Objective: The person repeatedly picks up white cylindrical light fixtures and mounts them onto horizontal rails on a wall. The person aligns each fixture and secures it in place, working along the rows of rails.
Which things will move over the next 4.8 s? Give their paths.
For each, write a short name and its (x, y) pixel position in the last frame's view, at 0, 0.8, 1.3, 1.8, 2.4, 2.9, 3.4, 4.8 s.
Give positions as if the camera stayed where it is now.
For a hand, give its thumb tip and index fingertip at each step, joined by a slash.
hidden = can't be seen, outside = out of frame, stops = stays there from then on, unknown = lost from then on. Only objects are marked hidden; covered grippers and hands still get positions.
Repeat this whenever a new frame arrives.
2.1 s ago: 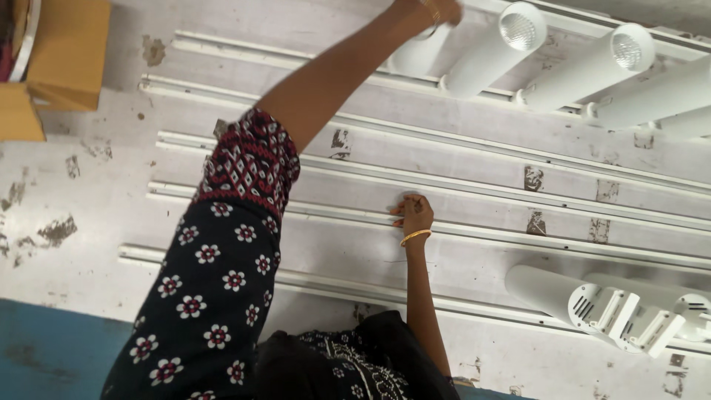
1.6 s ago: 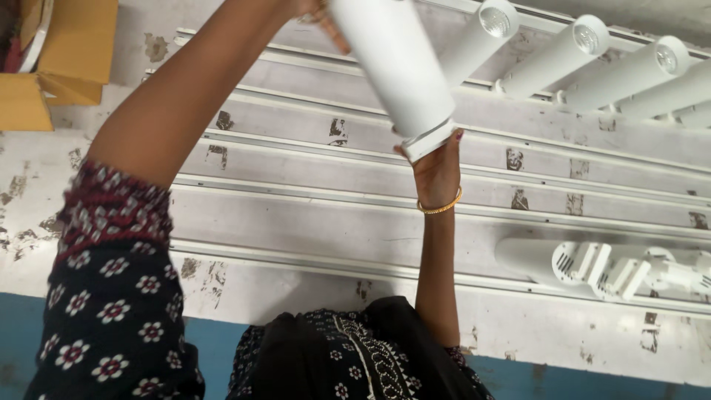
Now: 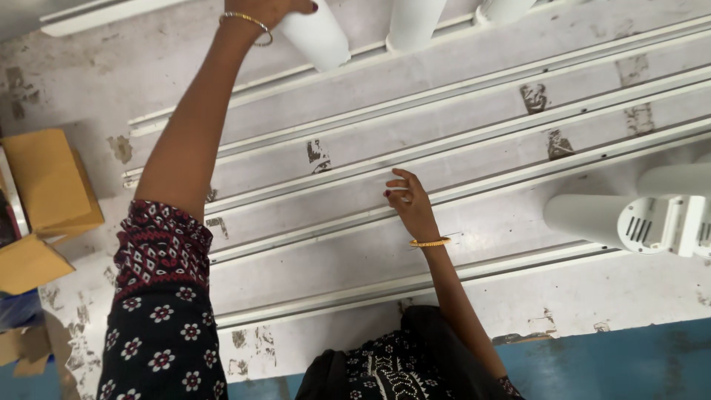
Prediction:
right hand: (389, 194)/(393, 172) (383, 183)/(383, 165) (342, 71)/(348, 31) (326, 75)/(334, 35) (325, 69)/(340, 31) (329, 63)/(358, 34) (336, 72)/(354, 44) (437, 232)/(437, 229)

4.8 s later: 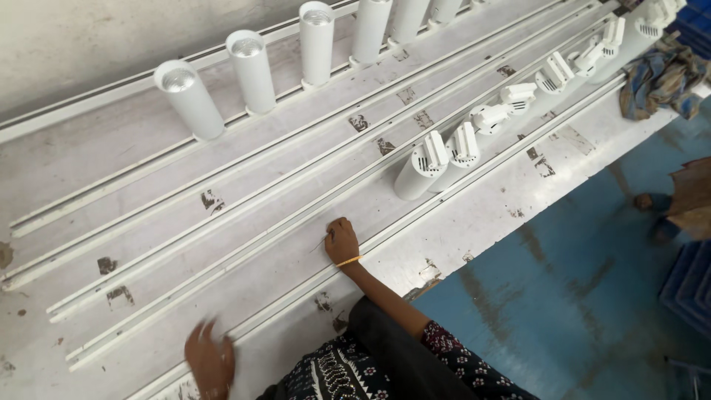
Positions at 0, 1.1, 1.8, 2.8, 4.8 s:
left hand: (227, 334)/(211, 320) (229, 387)/(196, 393) (233, 379)/(199, 384) (205, 380)/(191, 392) (355, 340)/(373, 338)
right hand: (330, 234)/(329, 231) (329, 225)/(326, 221) (207, 81)/(171, 40) (168, 173)/(162, 150) (236, 274)/(227, 243)

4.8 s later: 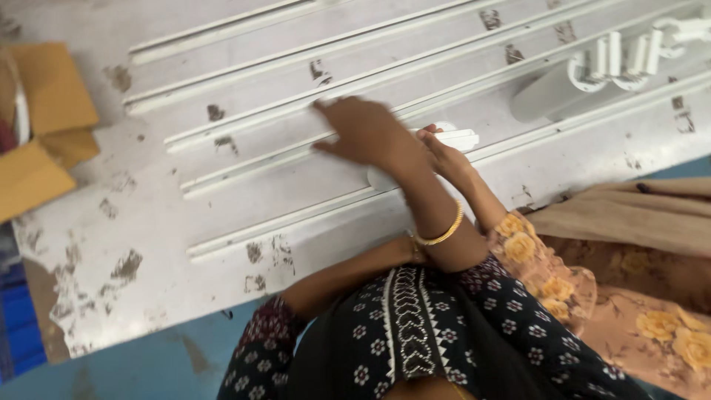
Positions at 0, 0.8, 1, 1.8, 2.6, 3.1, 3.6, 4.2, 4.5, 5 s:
white cylindrical light fixture: (382, 178) (340, 143) (301, 141) outside outside outside outside outside outside outside
left hand: (451, 233)/(464, 238) (338, 167)/(381, 173) (270, 155)/(301, 135) outside outside outside outside outside outside outside
right hand: (357, 145)/(352, 112) (355, 142)/(349, 129) (336, 133)/(333, 112) (268, 13)/outside (283, 14)/outside (285, 18)/outside (264, 21)/outside (264, 16)/outside (264, 16)/outside (248, 56)/(261, 39)

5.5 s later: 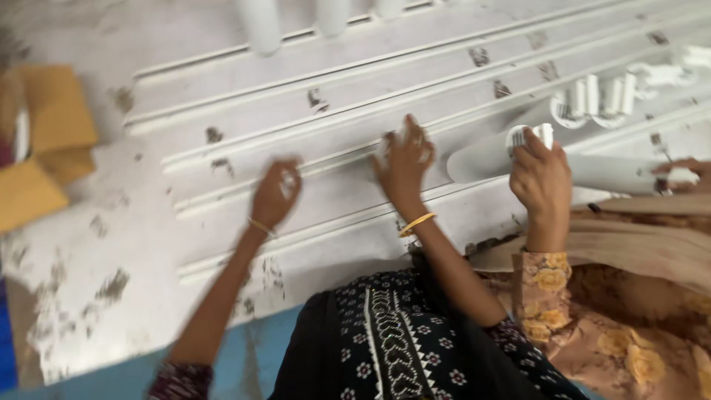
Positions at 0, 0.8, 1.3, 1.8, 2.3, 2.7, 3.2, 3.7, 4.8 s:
white cylindrical light fixture: (400, 150) (390, 172) (328, 153) (233, 142) (158, 9) (178, 10) (196, 1) (202, 16) (206, 23)
left hand: (294, 170)/(291, 158) (358, 233)/(361, 228) (310, 226)/(268, 188) (219, 143)/(172, 122) outside outside outside outside (214, 2)/outside
right hand: (368, 156)/(378, 136) (379, 150)/(394, 125) (368, 102)/(366, 107) (295, 138)/(293, 143) (256, 66)/(254, 58) (273, 102)/(267, 95) (198, 48)/outside (190, 39)/outside (207, 68)/(215, 35)

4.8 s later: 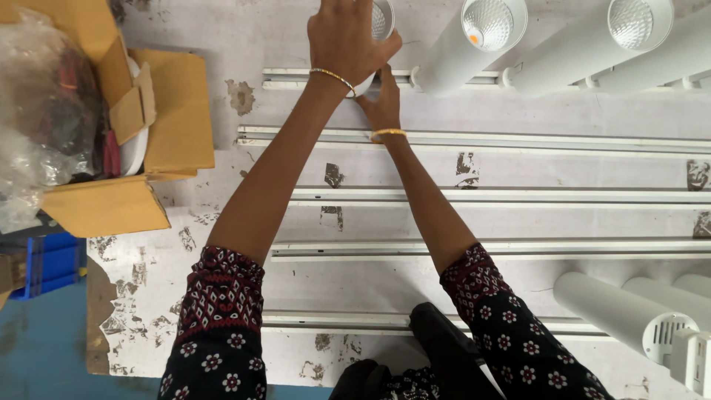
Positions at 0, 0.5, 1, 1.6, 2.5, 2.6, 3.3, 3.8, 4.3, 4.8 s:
white cylindrical light fixture: (372, 47) (368, 58) (376, 37) (354, 35) (359, 49) stops
white cylindrical light fixture: (622, 317) (622, 317) (622, 317) (622, 317) (618, 305) (612, 300) (505, 323) (385, 263) (343, 105) (363, 103)
right hand: (343, 86)/(368, 47) (343, 80)/(364, 41) (352, 80)/(373, 50) (391, 258)/(388, 251) (627, 300)/(680, 285) (626, 297)/(678, 281) (593, 371)/(627, 345) (416, 286)/(413, 255) (348, 159)/(351, 124) (349, 147)/(356, 119)

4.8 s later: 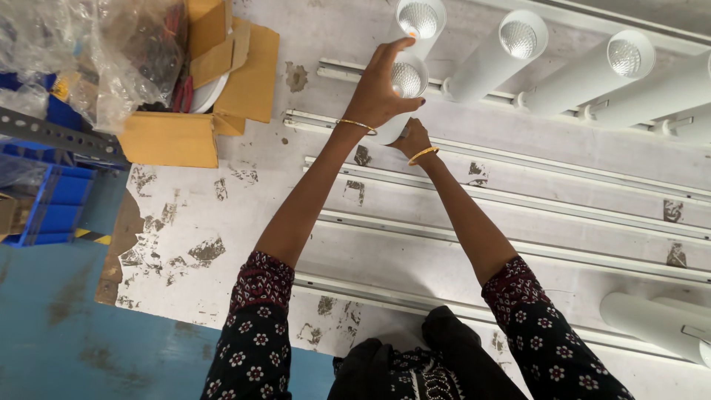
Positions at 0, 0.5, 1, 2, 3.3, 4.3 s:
white cylindrical light fixture: (400, 98) (395, 107) (393, 101) (395, 106) (390, 110) (390, 110)
white cylindrical light fixture: (655, 324) (655, 324) (655, 324) (655, 324) (658, 325) (530, 258)
left hand: (419, 102)/(412, 43) (409, 130)/(408, 68) (408, 126)/(408, 70) (407, 124)/(407, 69) (385, 109)/(387, 68) (446, 304)/(442, 226)
right hand: (377, 139)/(386, 117) (386, 142)/(396, 120) (375, 148)/(383, 114) (373, 144)/(397, 119) (681, 329)/outside (611, 271)/(596, 275)

